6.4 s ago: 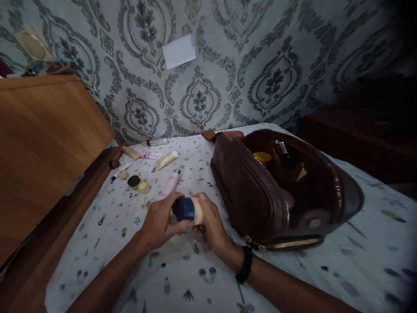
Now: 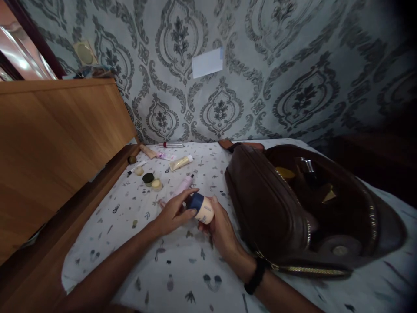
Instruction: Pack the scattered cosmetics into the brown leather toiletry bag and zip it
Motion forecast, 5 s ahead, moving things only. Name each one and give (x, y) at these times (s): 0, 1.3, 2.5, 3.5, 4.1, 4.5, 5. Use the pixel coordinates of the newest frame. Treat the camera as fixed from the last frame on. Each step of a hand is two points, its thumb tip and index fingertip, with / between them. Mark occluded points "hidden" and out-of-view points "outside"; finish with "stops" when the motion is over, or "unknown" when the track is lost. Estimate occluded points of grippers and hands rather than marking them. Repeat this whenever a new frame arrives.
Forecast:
peach jar with blue lid: (200, 208) (203, 202) (283, 150) (290, 180) (290, 181) (295, 187) (289, 185)
left hand: (196, 210)/(199, 191) (208, 199)/(207, 186) (300, 150)/(290, 139) (299, 187)/(292, 170) (306, 197)/(291, 172) (309, 178)/(294, 171) (216, 178)/(217, 182)
right hand: (212, 194)/(198, 204) (218, 191)/(198, 207) (217, 190)/(199, 203) (221, 188)/(201, 205) (220, 189)/(199, 206) (218, 190)/(198, 205) (215, 196)/(198, 207)

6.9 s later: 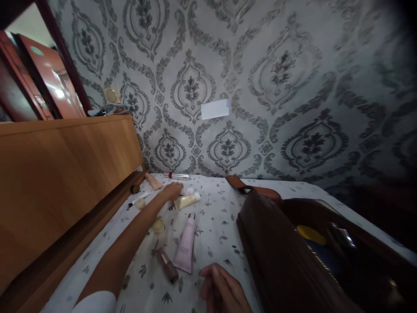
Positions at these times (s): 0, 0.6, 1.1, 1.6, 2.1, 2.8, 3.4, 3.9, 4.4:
small brown jar with black lid: (135, 189) hidden hidden (129, 198) (187, 252) (200, 282) (202, 281) (204, 271) (248, 227)
left hand: (183, 195)/(183, 190) (138, 191)/(143, 183) (134, 195)/(136, 187) (129, 202)/(131, 195) (188, 266)/(192, 240) (201, 293)/(203, 268) (202, 294)/(201, 263) (207, 285)/(203, 256) (253, 241)/(247, 210)

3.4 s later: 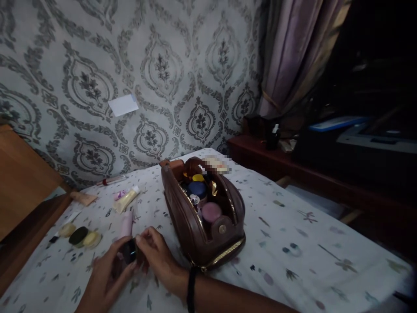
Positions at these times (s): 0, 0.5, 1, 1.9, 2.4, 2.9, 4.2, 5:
small brown jar with black lid: (130, 251) (131, 243) (143, 189) (187, 167) hidden hidden hidden hidden
left hand: (133, 261)/(132, 239) (132, 251)/(131, 233) (141, 197)/(141, 179) (185, 174)/(189, 167) (185, 186)/(184, 178) (183, 186)/(182, 183) (82, 231)/(85, 225) (80, 247)/(81, 222)
right hand: (135, 232)/(139, 242) (135, 229)/(138, 240) (142, 224)/(137, 239) (139, 224)/(136, 243) (137, 224)/(135, 244) (136, 226)/(133, 245) (128, 240)/(133, 250) (125, 242)/(131, 253)

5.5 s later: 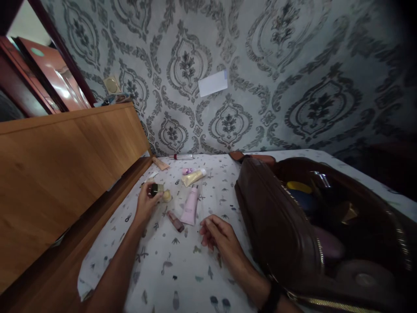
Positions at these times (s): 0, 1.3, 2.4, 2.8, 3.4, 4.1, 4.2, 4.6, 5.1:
pale green jar with dark lid: (155, 190) (205, 216) (202, 216) (204, 214) (223, 185) (246, 181) (245, 181) (266, 163) (291, 172)
left hand: (165, 192)/(160, 185) (202, 225)/(200, 206) (202, 226)/(199, 205) (200, 219)/(201, 204) (222, 181)/(219, 178) (247, 169)/(235, 183) (247, 170)/(235, 182) (273, 154)/(259, 156) (294, 177)/(295, 167)
right hand: (204, 216)/(201, 226) (210, 213)/(205, 211) (206, 220)/(206, 205) (211, 214)/(205, 208) (224, 214)/(206, 213) (220, 213)/(207, 220) (219, 212)/(206, 220) (218, 213)/(209, 222) (221, 211)/(203, 218)

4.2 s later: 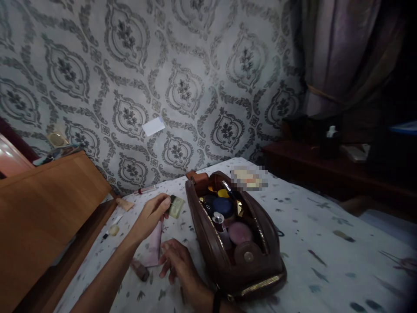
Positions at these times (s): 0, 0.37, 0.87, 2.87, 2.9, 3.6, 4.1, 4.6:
pale green jar with dark lid: (175, 206) (180, 189) (208, 187) (211, 190) (211, 190) hidden hidden hidden
left hand: (171, 198)/(171, 208) (177, 184)/(178, 184) (209, 190)/(210, 182) unknown

